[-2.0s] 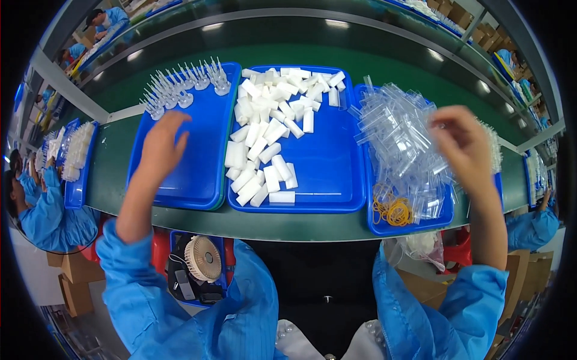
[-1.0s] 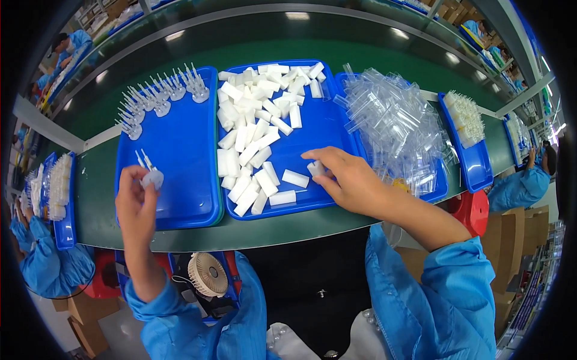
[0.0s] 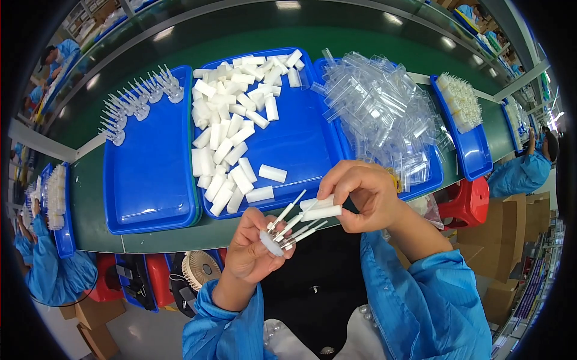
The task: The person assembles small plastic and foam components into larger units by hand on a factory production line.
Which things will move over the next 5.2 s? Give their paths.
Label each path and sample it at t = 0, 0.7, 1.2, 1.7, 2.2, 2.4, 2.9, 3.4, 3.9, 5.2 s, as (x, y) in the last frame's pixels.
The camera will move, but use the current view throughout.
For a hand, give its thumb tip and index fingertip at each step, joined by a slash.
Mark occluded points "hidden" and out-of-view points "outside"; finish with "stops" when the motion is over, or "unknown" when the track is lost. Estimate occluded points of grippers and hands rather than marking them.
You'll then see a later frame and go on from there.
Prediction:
white plastic pronged holder: (278, 238) (278, 235) (281, 239) (291, 234) (290, 231) (290, 231) (289, 231) (284, 237) (256, 248) (255, 243)
white foam piece: (320, 210) (326, 221) (311, 223) (314, 219) (310, 223) (306, 221) (302, 212) (296, 224) (265, 231) (263, 226)
white foam piece: (272, 173) (272, 173) (272, 173) (272, 173) (272, 173) (272, 173) (272, 173) (272, 173) (270, 173) (290, 162)
left hand: (261, 244)/(261, 226) (258, 239)/(263, 217) (263, 243)/(268, 224) (281, 244)/(274, 229) (284, 239)/(277, 225) (284, 240)/(276, 227) (288, 240)/(278, 232) (283, 250)/(269, 241) (261, 258)/(241, 254) (258, 251)/(239, 249)
right hand: (333, 214)/(338, 205) (344, 225)/(345, 223) (334, 220)/(333, 219) (330, 223)/(327, 198) (323, 220)/(319, 210) (319, 214)/(309, 205) (305, 211)/(295, 191) (301, 228)/(292, 201) (282, 186)/(276, 159) (295, 166)/(285, 154)

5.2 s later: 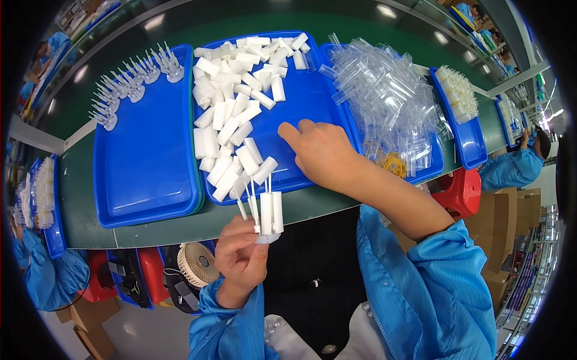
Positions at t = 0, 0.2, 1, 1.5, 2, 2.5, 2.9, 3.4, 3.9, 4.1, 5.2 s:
white plastic pronged holder: (265, 230) (276, 228) (304, 219) (302, 220) (300, 223) (280, 236) (262, 245) (285, 234) (297, 225) (295, 223) (285, 240)
white foam piece: (271, 212) (285, 211) (315, 204) (316, 206) (316, 215) (298, 221) (280, 227) (297, 218) (311, 213) (309, 211) hidden
white foam piece: (298, 144) (300, 143) (322, 155) (316, 176) (310, 207) (284, 221) (262, 229) (290, 220) (305, 212) hidden hidden
white foam piece: hidden hidden hidden hidden hidden hidden hidden (286, 150) (301, 170) (302, 177) (291, 228)
left hand: (267, 239)/(248, 238) (281, 237)/(274, 238) (304, 232)/(314, 229) (308, 229)/(310, 226) (302, 230)/(291, 217) (281, 247)/(262, 236) (261, 254)/(241, 248) (281, 242)/(277, 235) (299, 238)/(306, 234) (298, 234)/(302, 227) (284, 243)/(274, 231)
right hand: (302, 150)/(291, 137) (305, 149)/(295, 136) (327, 152)/(308, 132) (324, 172)/(306, 153) (321, 205)/(304, 190) (301, 200)/(283, 176) (277, 170)/(273, 166) (297, 159)/(279, 141) (305, 168)/(286, 158) (306, 173)/(288, 161) (302, 230)/(293, 218)

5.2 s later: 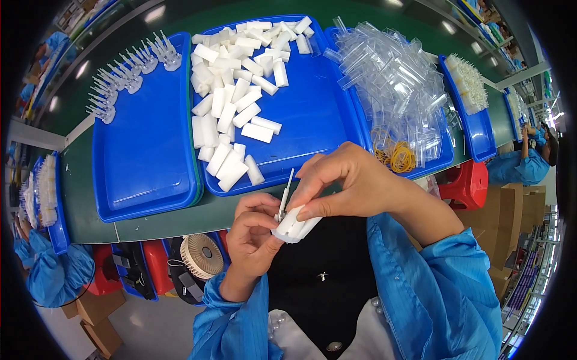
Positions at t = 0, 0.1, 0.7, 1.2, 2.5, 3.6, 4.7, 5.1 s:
white plastic pronged holder: (288, 233) (285, 236) (270, 235) (282, 234) (297, 215) (290, 229) (292, 212) (305, 214)
white foam piece: hidden hidden (288, 214) (300, 214) (314, 203) (308, 211) (306, 198) (318, 203)
white foam piece: hidden hidden (279, 215) (292, 215) hidden hidden hidden hidden
white foam piece: (294, 221) (290, 225) (268, 216) (283, 216) hidden hidden hidden hidden
white foam piece: (257, 132) (257, 132) (257, 135) (270, 135) (300, 191) (294, 217) hidden hidden
white foam piece: hidden hidden (281, 95) (281, 95) (281, 95) (279, 101) (293, 152) (307, 166)
left hand: (287, 236)/(276, 223) (283, 239)/(273, 227) (270, 243)/(254, 235) (283, 242)/(272, 235) (302, 224)/(302, 217) (290, 236)/(283, 232) (294, 220)/(290, 215) (306, 223)/(303, 219)
right hand: (306, 223)/(296, 211) (303, 225)/(295, 213) (268, 139)/(262, 124) (280, 157)/(283, 135) (300, 174)/(281, 166) (289, 93)/(276, 84) (316, 151)/(304, 144) (332, 165)/(325, 158)

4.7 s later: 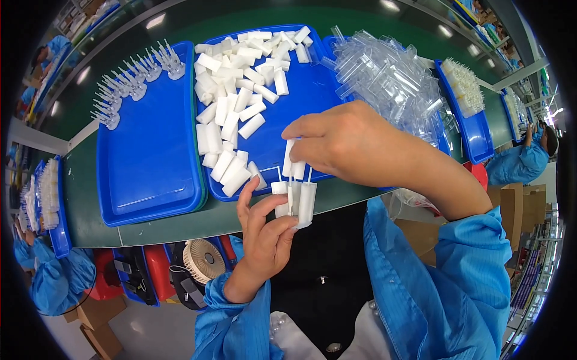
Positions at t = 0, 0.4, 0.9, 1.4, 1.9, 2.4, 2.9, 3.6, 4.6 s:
white plastic pronged holder: (294, 216) (306, 218) (316, 216) (329, 216) (340, 206) (366, 197) (382, 181) (368, 177) (364, 175)
white foam piece: (307, 202) (319, 207) (328, 213) (344, 216) hidden hidden hidden hidden hidden
white foam piece: (294, 158) (308, 171) (325, 191) (340, 202) hidden hidden hidden hidden hidden
clear plastic sleeve: hidden hidden hidden hidden hidden hidden (433, 132) (405, 166) (387, 174)
left hand: (295, 224)/(292, 219) (308, 226)/(305, 223) (314, 225)/(317, 225) (320, 237)/(314, 209) (343, 215)/(342, 192) (371, 211)/(359, 195) (388, 192)/(386, 177) (377, 189)/(376, 172) (373, 181)/(363, 174)
right hand: (316, 157)/(304, 151) (331, 170)/(325, 163) (345, 187)/(341, 181) (343, 203)/(344, 198) (355, 213)/(352, 198) (442, 135)/(444, 122) (430, 134)/(435, 123) (408, 167)/(398, 143) (395, 171)/(389, 161)

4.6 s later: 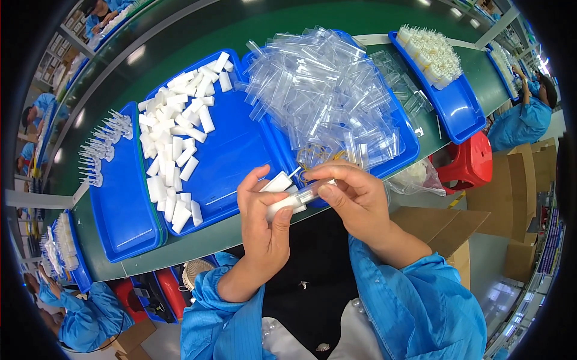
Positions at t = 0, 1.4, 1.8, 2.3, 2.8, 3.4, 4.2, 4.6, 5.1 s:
white plastic pronged holder: (282, 200) (300, 218) (310, 218) (308, 219) (299, 212) (297, 210) (288, 211) stops
clear plastic sleeve: (311, 193) (306, 222) (316, 228) (311, 227) (303, 219) (299, 216) hidden hidden hidden
clear plastic sleeve: hidden hidden hidden hidden (363, 161) (363, 170) (324, 196) (317, 203) (313, 211)
left hand: (290, 206)/(284, 197) (306, 237)/(304, 210) (325, 235)/(317, 217) (326, 236)/(311, 216) (303, 222)/(303, 209) (302, 218)/(296, 204) (302, 221)/(292, 205) (296, 217)/(288, 205) (311, 230)/(289, 203)
right hand: (321, 187)/(313, 177) (321, 245)/(322, 245) (327, 235)/(333, 216) (328, 234)/(336, 226) (355, 177)/(374, 154) (365, 176)/(367, 137) (327, 201)/(320, 174) (320, 210)/(317, 185) (319, 215)/(316, 197)

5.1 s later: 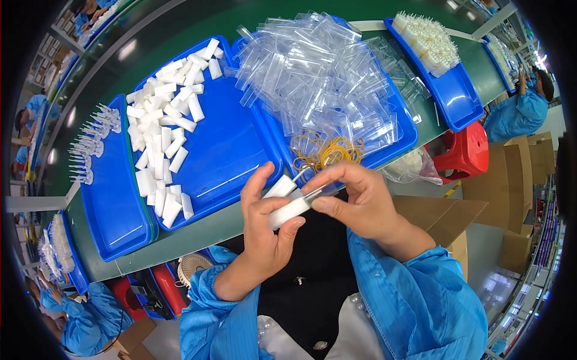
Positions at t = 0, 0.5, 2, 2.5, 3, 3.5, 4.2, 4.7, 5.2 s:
white plastic pronged holder: (284, 203) (281, 215) (298, 200) (299, 201) (296, 197) (292, 197) (290, 202) (283, 198) (285, 205)
clear plastic sleeve: (308, 201) (296, 223) (296, 206) (297, 207) (294, 204) hidden hidden hidden hidden
clear plastic sleeve: hidden hidden hidden (356, 128) (336, 158) (327, 182) (311, 193) (299, 196) (289, 209)
left hand: (306, 220)/(283, 192) (306, 242)/(248, 184) (304, 212)/(302, 196) (306, 214)/(303, 197) (303, 212)/(301, 195) (299, 210)/(297, 193) (294, 208)/(290, 200) (293, 209)/(282, 195) (301, 214)/(273, 176)
right hand: (315, 204)/(311, 185) (300, 233)/(295, 209) (342, 144)/(344, 123) (356, 135)/(363, 131) (336, 178)/(339, 151) (325, 183)/(318, 152) (316, 197)/(310, 165) (320, 190)/(311, 159) (315, 201)/(312, 188)

